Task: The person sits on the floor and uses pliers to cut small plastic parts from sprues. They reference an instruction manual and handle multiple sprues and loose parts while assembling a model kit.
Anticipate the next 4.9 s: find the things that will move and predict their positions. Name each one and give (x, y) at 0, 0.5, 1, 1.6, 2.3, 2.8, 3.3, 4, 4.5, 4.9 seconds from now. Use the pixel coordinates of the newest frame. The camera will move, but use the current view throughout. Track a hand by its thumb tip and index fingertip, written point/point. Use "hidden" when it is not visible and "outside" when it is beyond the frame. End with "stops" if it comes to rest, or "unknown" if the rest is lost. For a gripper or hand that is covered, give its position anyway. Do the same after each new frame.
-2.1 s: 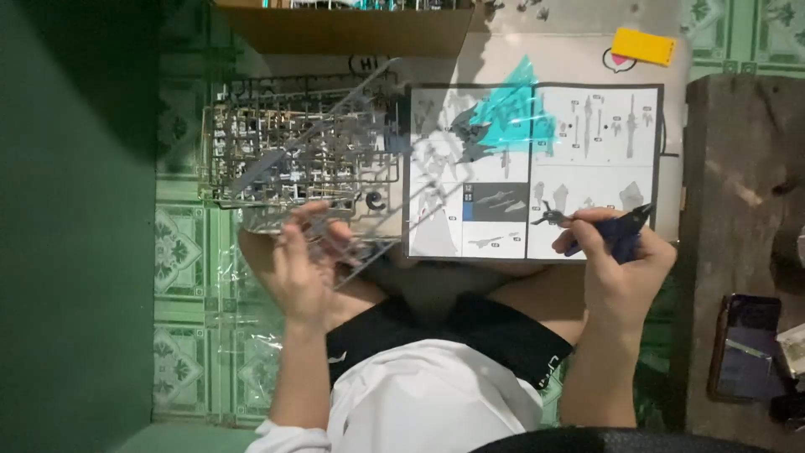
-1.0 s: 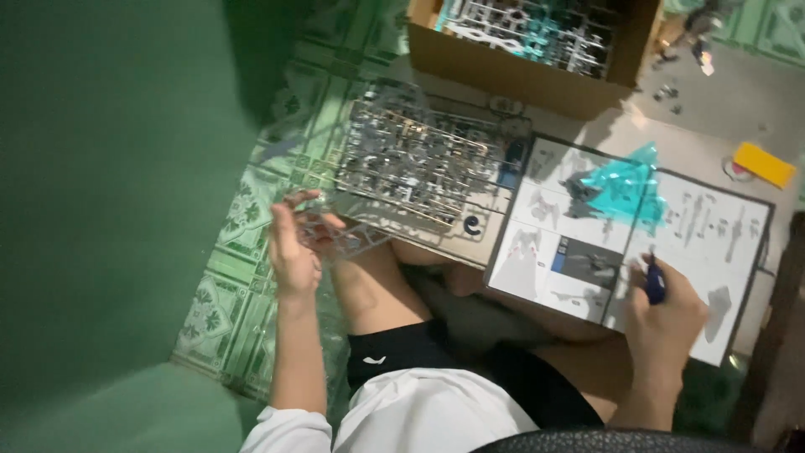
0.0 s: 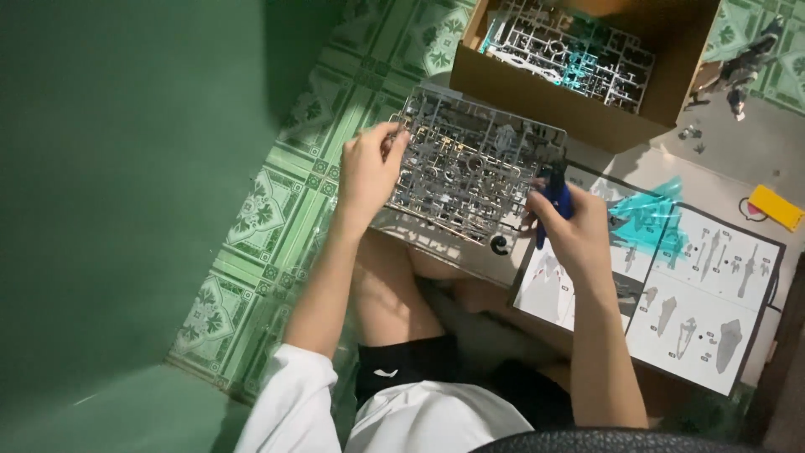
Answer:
grey plastic sprue: (475, 166) (479, 170) (497, 164) (532, 177) (552, 182) (499, 174) (481, 167) stops
gold plastic sprue: (450, 186) (445, 187) (454, 187) (443, 185) (390, 132) (338, 94) (450, 175) (600, 288) (603, 306) (603, 312)
blue-handled cutting pliers: (555, 199) (599, 186) (595, 209) (633, 235) (656, 241) (583, 212) (593, 204) (719, 345) (721, 360) (723, 363)
small gold plastic part: hidden hidden hidden hidden hidden hidden hidden (604, 340) (619, 359) (624, 368)
left hand: (404, 133)/(403, 133) (408, 135)/(397, 138) (415, 155)/(403, 132) (391, 161)/(376, 155) (335, 121)/(335, 126) (247, 145)/(254, 149) (343, 198)/(348, 196) (514, 271)/(508, 266) (530, 286)/(521, 281) (523, 299)/(514, 285)
right hand: (515, 195)/(523, 208) (568, 177)/(583, 185) (566, 201)/(581, 180) (613, 227)/(621, 204) (642, 230)/(648, 211) (562, 204)/(572, 183) (559, 194)/(570, 215) (709, 344)/(683, 316) (717, 359)/(679, 335) (721, 361)/(683, 337)

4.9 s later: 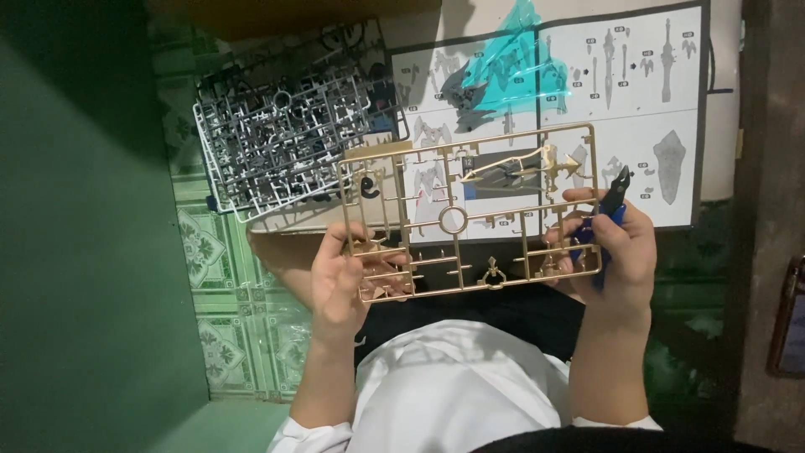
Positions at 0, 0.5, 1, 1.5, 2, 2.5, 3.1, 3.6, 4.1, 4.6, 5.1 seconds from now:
gold plastic sprue: (472, 214) (475, 222) (462, 228) (464, 212) (507, 215) (511, 232) (491, 220) (497, 222) (512, 227) (511, 213) (507, 206)
blue-handled cutting pliers: (608, 214) (629, 209) (632, 227) (539, 285) (515, 289) (522, 295) (532, 289) (534, 286) (546, 292) (550, 274) (535, 265)
small gold plastic part: (493, 273) (503, 285) (485, 302) (492, 290) (486, 299) (488, 314) (509, 312) (511, 312) (513, 320) (517, 301) (519, 290)
left hand: (347, 258)/(363, 234) (341, 339)/(433, 257) (461, 301)/(486, 277) (483, 295)/(496, 264) (466, 289)/(488, 272) (477, 309)/(492, 284) (493, 317)/(498, 294) (501, 316)/(500, 296) (498, 317)/(508, 298) (501, 294)/(510, 279) (505, 285)/(517, 268)
right hand: (597, 217)/(566, 200) (611, 216)/(588, 191) (604, 240)/(580, 214) (517, 297)/(500, 226) (486, 294)/(513, 227) (513, 273)/(545, 224) (518, 312)/(536, 252) (538, 298)/(538, 250) (573, 278)/(548, 255) (604, 253)/(561, 246) (537, 247)/(535, 225)

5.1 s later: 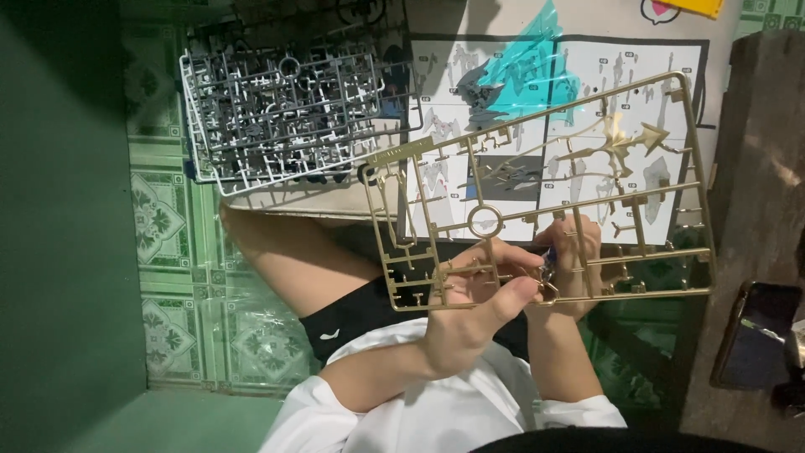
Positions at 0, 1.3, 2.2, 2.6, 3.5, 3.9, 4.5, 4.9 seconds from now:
gold plastic sprue: (538, 201) (465, 195) (527, 147) (557, 164) (575, 176) (576, 182) (569, 176) (571, 170)
blue-handled cutting pliers: (548, 264) (543, 282) (547, 257) (543, 254) (551, 262) (550, 262) (547, 259) (551, 251)
small gold plastic part: (542, 286) (521, 253) (520, 240) (533, 263) (535, 273) (534, 274) (532, 272) (543, 269)
left hand: (531, 280)/(539, 265) (532, 276)/(523, 230) (475, 250)/(482, 225) (472, 259)/(491, 242) (478, 260)/(500, 248) (475, 260)/(499, 250) (474, 261)/(495, 254) (481, 245)/(504, 240)
right hand: (552, 247)/(554, 225) (510, 256)/(529, 235) (533, 257)/(517, 243) (520, 241)/(524, 216) (512, 252)/(541, 215) (508, 251)/(539, 215) (505, 249)/(540, 208) (511, 236)/(544, 201)

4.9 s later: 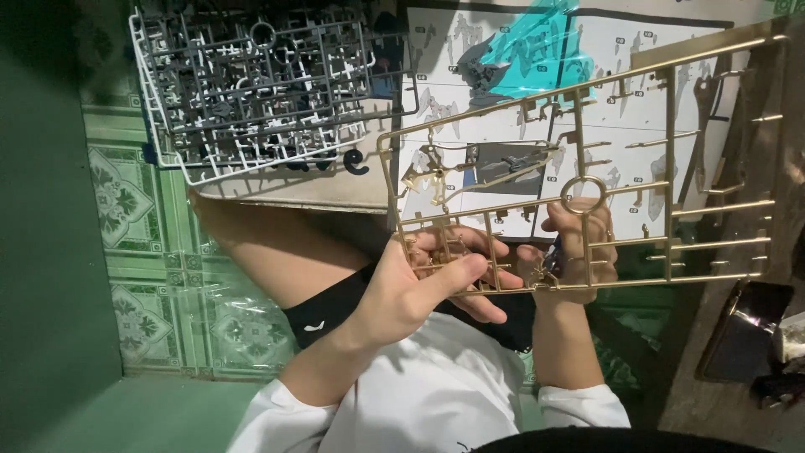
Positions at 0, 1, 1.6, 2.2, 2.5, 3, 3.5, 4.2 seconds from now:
gold plastic sprue: (584, 174) (561, 90) (233, 89) (244, 80) stops
blue-handled cutting pliers: (553, 258) (570, 177) (530, 148) (572, 215) (549, 266) (562, 330) (552, 347) (538, 333)
small gold plastic part: (543, 277) hidden hidden hidden hidden (505, 326) (513, 355) (507, 343)
left hand: (484, 261)/(508, 252) (491, 162)/(508, 150) (183, 152)/(153, 121) (185, 144)/(150, 120) (491, 284)/(517, 269) (502, 319)/(507, 319) (512, 347)/(509, 345) (502, 335)/(501, 336)
right hand: (510, 239)/(548, 203) (560, 159)/(571, 141) (532, 156)/(533, 142) (522, 217)/(523, 215) (505, 278)/(496, 279) (533, 318)/(546, 267) (542, 334)/(558, 283) (542, 303)/(559, 279)

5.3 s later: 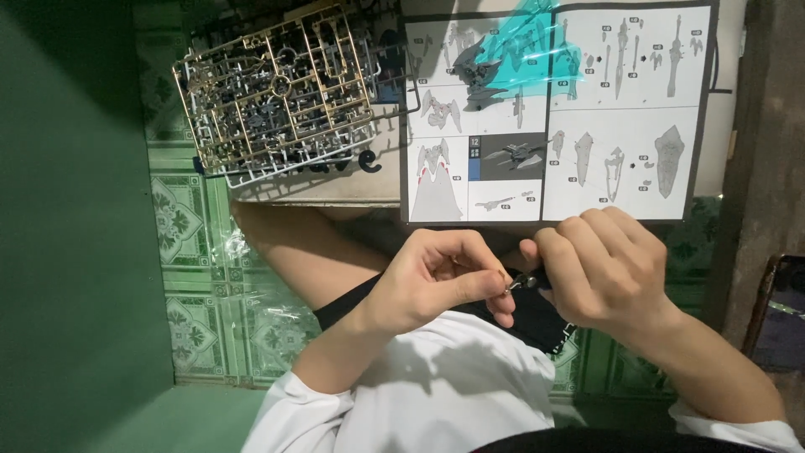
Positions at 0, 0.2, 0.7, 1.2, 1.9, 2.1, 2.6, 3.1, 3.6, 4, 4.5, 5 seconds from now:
blue-handled cutting pliers: (533, 279) (543, 277) (545, 270) (536, 275) (530, 272) (527, 278) (533, 276) (580, 281) (573, 280) (571, 267) (549, 293) (612, 160)
small gold plastic part: (507, 288) (507, 282) (503, 281) (503, 284) (499, 278) (499, 284) (505, 287) (517, 266) (516, 279) (523, 290) (497, 275) (441, 204)
left hand: (500, 282)/(499, 287) (499, 278)/(500, 285) (497, 274)/(498, 285) (495, 276)/(494, 283) (492, 272)/(493, 279) (492, 274)/(494, 281) (500, 279)/(499, 286) (505, 269)/(505, 258) (515, 290)/(511, 277) (520, 291)/(519, 286) (492, 268)/(489, 270) (436, 206)/(435, 200)
right hand: (528, 246)/(553, 250) (526, 247)/(537, 244) (542, 265)/(546, 203) (567, 237)/(541, 209) (548, 229)/(533, 208) (546, 241)/(532, 211) (527, 245)/(533, 209) (537, 280)/(524, 254) (515, 275)/(508, 276) (520, 278)/(508, 276) (535, 281)/(566, 219) (601, 162)/(626, 119)

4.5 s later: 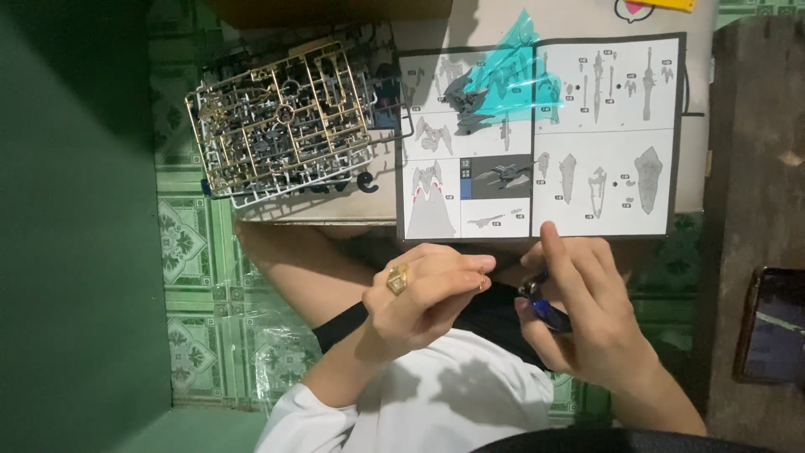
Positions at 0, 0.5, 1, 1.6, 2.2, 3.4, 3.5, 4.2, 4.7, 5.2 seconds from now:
blue-handled cutting pliers: (541, 306) (598, 180) (607, 162) stops
small gold plastic part: (484, 284) (434, 220) (439, 204) (453, 213) (441, 225) (476, 268) (476, 268) (482, 280) (491, 299) (493, 304)
slim dark grey forked part: (511, 175) (511, 175) (511, 175) (508, 151) (510, 155) (496, 267) (501, 265) (509, 276) (517, 293) (522, 297)
left hand: (481, 278)/(476, 279) (430, 223)/(429, 217) (435, 207)/(437, 200) (449, 216)/(452, 210) (437, 229)/(439, 221) (473, 275)/(479, 263) (472, 272)/(477, 261) (477, 284)/(482, 272) (485, 300)/(492, 291) (489, 309)/(494, 301)
right hand: (524, 292)/(547, 233) (586, 181)/(606, 141) (525, 180)/(528, 153) (528, 175)/(528, 163) (513, 162)/(516, 156) (498, 270)/(490, 269) (506, 270)/(497, 269) (509, 281)/(500, 277) (514, 293)/(504, 292) (520, 300)/(511, 295)

